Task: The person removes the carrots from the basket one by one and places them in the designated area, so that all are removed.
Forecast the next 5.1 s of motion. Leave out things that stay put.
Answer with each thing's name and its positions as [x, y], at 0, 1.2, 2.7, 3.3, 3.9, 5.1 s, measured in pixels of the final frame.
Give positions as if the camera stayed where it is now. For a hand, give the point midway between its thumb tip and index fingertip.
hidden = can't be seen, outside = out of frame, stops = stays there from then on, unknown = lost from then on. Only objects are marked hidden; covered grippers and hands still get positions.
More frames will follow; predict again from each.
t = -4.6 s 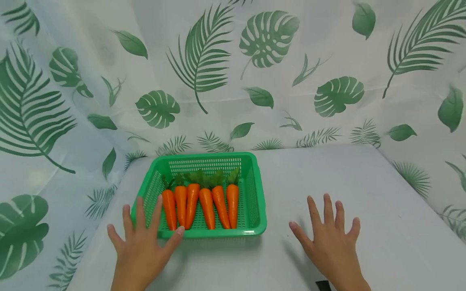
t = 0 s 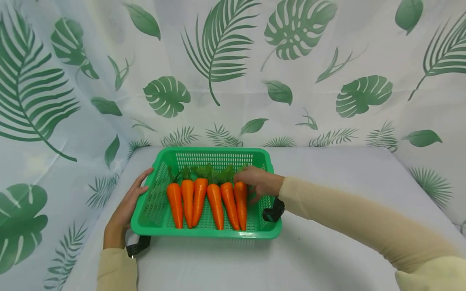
orange carrot with green leaves: [241, 201] [239, 201] [286, 175] [298, 184] [290, 197] [287, 202]
right hand: [245, 178] [241, 183] [288, 154] [301, 163] [293, 178] [290, 184]

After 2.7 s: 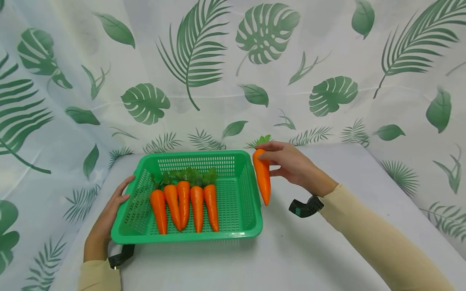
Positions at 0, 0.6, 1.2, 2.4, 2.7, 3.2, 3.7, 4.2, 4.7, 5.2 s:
orange carrot with green leaves: [263, 173] [276, 181] [271, 194] [267, 198] [267, 198] [262, 195] stops
right hand: [265, 153] [278, 161] [273, 177] [271, 183] [271, 182] [275, 176] [281, 167] [279, 156] [271, 150] [265, 149]

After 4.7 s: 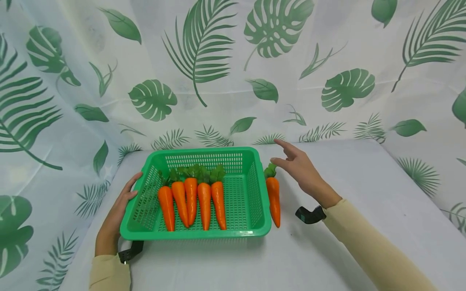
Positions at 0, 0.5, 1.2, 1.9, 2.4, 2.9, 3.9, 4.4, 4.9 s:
right hand: [280, 148] [274, 147] [266, 148] [254, 149] [243, 156] [234, 160] [223, 173] [221, 177] [219, 179]

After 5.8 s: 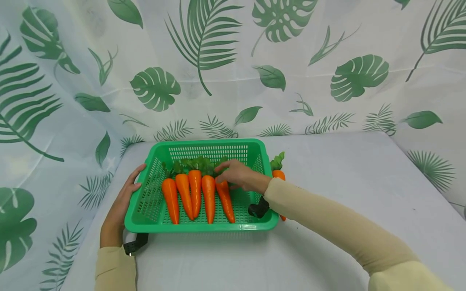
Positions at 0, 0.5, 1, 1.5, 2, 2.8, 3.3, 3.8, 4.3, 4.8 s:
orange carrot with green leaves: [225, 197] [224, 197] [224, 195] [223, 192] [222, 190] [222, 188] [221, 188] [223, 185] [228, 183] [236, 181]
right hand: [222, 177] [222, 178] [222, 177] [222, 176] [222, 173] [222, 171] [222, 170] [224, 167] [229, 163] [237, 161]

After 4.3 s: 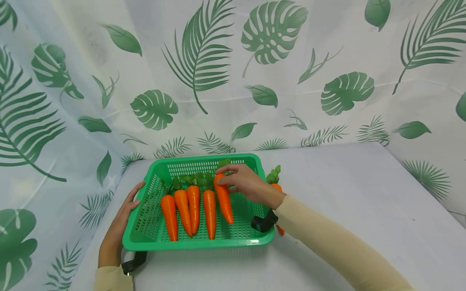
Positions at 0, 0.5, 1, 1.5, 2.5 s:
orange carrot with green leaves: [224, 196] [231, 195] [241, 192] [254, 192] [275, 193]
right hand: [224, 177] [232, 174] [242, 172] [254, 170] [275, 171]

